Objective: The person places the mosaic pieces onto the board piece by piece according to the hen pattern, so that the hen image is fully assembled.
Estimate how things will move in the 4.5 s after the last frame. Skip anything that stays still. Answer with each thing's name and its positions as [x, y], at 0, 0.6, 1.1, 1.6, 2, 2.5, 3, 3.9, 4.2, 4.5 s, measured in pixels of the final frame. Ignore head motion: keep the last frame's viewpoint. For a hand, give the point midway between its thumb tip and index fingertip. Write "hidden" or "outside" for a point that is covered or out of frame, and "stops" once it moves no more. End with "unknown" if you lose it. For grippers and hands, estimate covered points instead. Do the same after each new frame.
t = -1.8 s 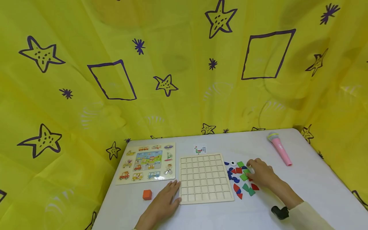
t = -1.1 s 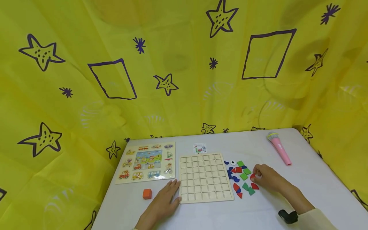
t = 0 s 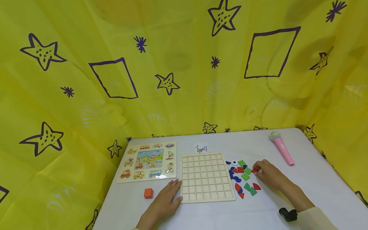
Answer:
red quarter-circle mosaic piece: [255, 171] [256, 170] [251, 162] [220, 158] [199, 161] [191, 163] stops
right hand: [257, 173] [258, 171] [253, 165] [223, 160] [201, 162] [193, 164] [193, 166] [193, 166] [199, 166] [210, 165]

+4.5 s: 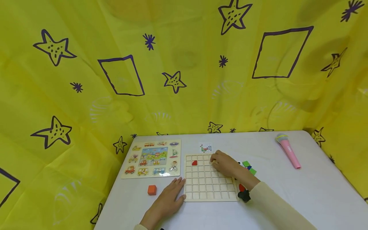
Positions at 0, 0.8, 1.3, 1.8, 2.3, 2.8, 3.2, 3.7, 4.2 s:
right hand: [214, 165] [246, 173] [242, 174] [246, 172] [243, 173] stops

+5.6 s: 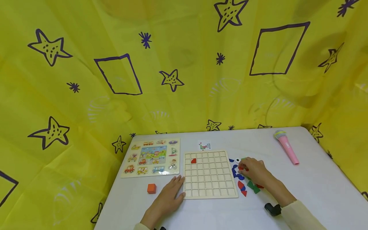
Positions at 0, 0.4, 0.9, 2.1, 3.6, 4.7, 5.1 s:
red triangle mosaic piece: [241, 167] [240, 170] [240, 171] [238, 168] [188, 166] stops
right hand: [241, 171] [242, 172] [241, 172] [241, 171] [191, 168] stops

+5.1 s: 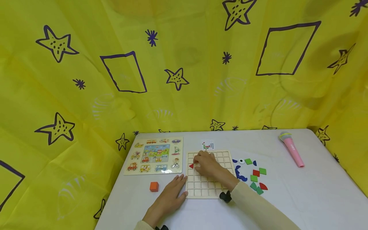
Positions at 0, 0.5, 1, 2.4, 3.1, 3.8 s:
white eye mosaic piece: [241, 161] [241, 160] [242, 160] [237, 155] [215, 159] [197, 165]
right hand: [197, 167] [223, 162] [243, 161] [238, 156] [216, 161] [200, 169]

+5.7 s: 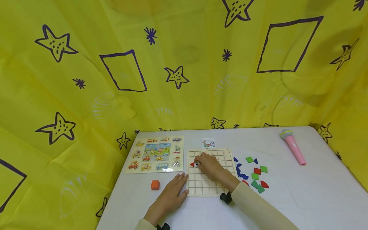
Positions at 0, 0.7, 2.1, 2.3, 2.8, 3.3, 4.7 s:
green square mosaic piece: [250, 160] [250, 160] [250, 160] [250, 160] [249, 159] [248, 158] [241, 156]
right hand: [198, 165] [198, 166] [200, 164] [207, 162] [240, 153] [251, 159] [242, 156]

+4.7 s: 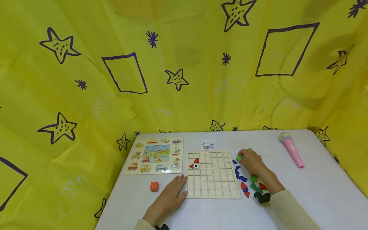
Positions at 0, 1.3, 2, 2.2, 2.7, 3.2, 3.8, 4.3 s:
green square mosaic piece: [240, 158] [198, 172] stops
right hand: [241, 158] [199, 174] [199, 174] [200, 173] [227, 158] [260, 165] [265, 172] [263, 172]

